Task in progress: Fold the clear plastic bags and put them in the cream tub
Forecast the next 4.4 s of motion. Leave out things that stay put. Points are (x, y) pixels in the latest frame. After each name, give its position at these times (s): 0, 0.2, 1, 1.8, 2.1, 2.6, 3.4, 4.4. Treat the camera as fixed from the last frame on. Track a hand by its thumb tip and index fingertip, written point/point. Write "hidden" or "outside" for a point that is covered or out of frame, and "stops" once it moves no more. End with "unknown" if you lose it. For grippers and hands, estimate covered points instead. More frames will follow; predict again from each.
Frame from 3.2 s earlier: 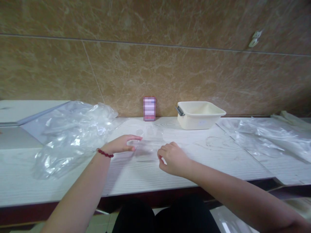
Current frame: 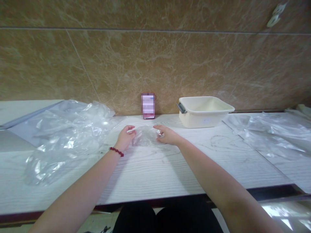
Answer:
clear plastic bag: (146, 135) (146, 135) (147, 135) (148, 134) (149, 134) (150, 134) stops
left hand: (138, 132)/(135, 128) (138, 133)/(136, 130) (137, 136)/(138, 131) (137, 137)/(138, 128) (137, 138)/(139, 127) (137, 138)/(140, 127) (145, 139)/(142, 133) (146, 141)/(141, 134)
right hand: (158, 140)/(152, 127) (157, 139)/(153, 127) (155, 136)/(156, 126) (157, 132)/(158, 125) (153, 127)/(153, 125) (150, 126)/(152, 125) (150, 125)/(150, 122) (158, 120)/(158, 120)

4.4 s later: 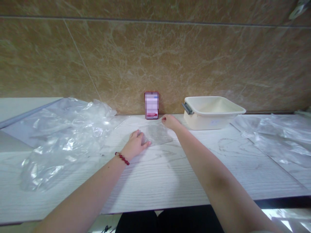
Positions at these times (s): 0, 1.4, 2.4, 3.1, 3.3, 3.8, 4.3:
clear plastic bag: (155, 134) (147, 136) (147, 137) (149, 133) (149, 134) (155, 136) (159, 140)
left hand: (150, 143)/(145, 135) (140, 131)/(141, 126) (149, 145)/(143, 132) (154, 135)/(150, 129) (153, 135)/(149, 129) (152, 136)/(147, 127) (158, 149)/(157, 140)
right hand: (162, 121)/(161, 121) (143, 139)/(147, 129) unknown

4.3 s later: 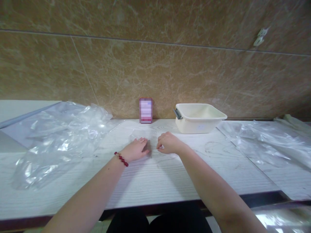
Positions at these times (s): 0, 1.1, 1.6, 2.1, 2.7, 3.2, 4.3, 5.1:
clear plastic bag: (151, 142) (155, 137) (152, 137) (149, 142) (149, 138) (151, 139) stops
left hand: (149, 151)/(149, 142) (152, 142)/(153, 145) (143, 132)/(150, 130) (144, 136)/(146, 129) (144, 137)/(147, 129) (146, 139)/(149, 133) (141, 134)/(146, 130) (146, 135)/(147, 132)
right hand: (160, 149)/(159, 150) (166, 129)/(162, 128) (171, 122)/(158, 129) (157, 139)/(154, 136) (158, 137)/(155, 134) (159, 135)/(156, 132) (161, 132)/(161, 131) (160, 131)/(159, 131)

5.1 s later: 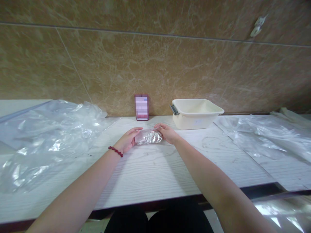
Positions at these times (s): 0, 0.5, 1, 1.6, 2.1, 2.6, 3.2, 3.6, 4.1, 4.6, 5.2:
clear plastic bag: (148, 137) (146, 133) (144, 131) (144, 132) (145, 132) (147, 134) (145, 131) (146, 129) (147, 131) (148, 133) (146, 139)
left hand: (141, 132)/(143, 129) (137, 129)/(138, 126) (134, 127)/(135, 124) (135, 127)/(136, 124) (137, 128)/(136, 124) (140, 131)/(140, 127) (139, 131)/(137, 124) (140, 131)/(138, 124) (142, 136)/(140, 126) (143, 137)/(144, 129) (146, 145)/(150, 137)
right hand: (156, 127)/(155, 127) (154, 135)/(153, 124) (155, 135)/(154, 124) (155, 136)/(153, 128) (158, 128)/(156, 122) (157, 128)/(154, 124) (155, 131)/(155, 124) (153, 136)/(155, 123) (155, 132)/(157, 123) (158, 133)/(157, 125) (148, 137)/(144, 133)

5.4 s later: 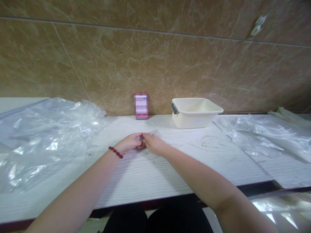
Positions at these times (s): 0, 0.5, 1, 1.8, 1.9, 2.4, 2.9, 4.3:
clear plastic bag: (147, 137) (146, 139) (145, 132) (152, 133) (151, 133) (147, 135) (146, 133) (148, 134)
left hand: (146, 144)/(150, 135) (145, 144)/(146, 133) (144, 138)/(140, 126) (154, 143)/(157, 136) (148, 134)/(149, 127) (144, 132)/(146, 125) (146, 135)/(145, 122) (147, 139)/(140, 119)
right hand: (144, 141)/(141, 135) (148, 139)/(149, 131) (162, 123)/(162, 121) (155, 128)/(154, 129) (154, 127)/(153, 126) (149, 131)/(147, 128) (149, 130)/(150, 132) (152, 128)/(153, 132)

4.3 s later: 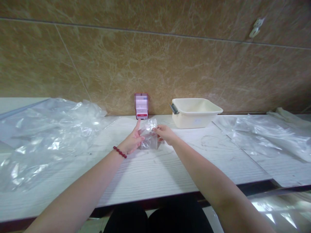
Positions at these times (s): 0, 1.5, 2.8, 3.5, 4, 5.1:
clear plastic bag: (149, 134) (149, 130) (163, 116) (161, 111) (177, 91) (148, 136)
left hand: (148, 138)/(141, 119) (147, 134)/(145, 125) (134, 126)/(140, 129) (126, 122)/(132, 126) (132, 123)/(136, 124) (143, 129)/(147, 128)
right hand: (152, 128)/(154, 131) (154, 125)/(155, 127) (167, 116)/(167, 118) (168, 109)/(167, 110) (183, 92)/(182, 93) (149, 131)/(150, 132)

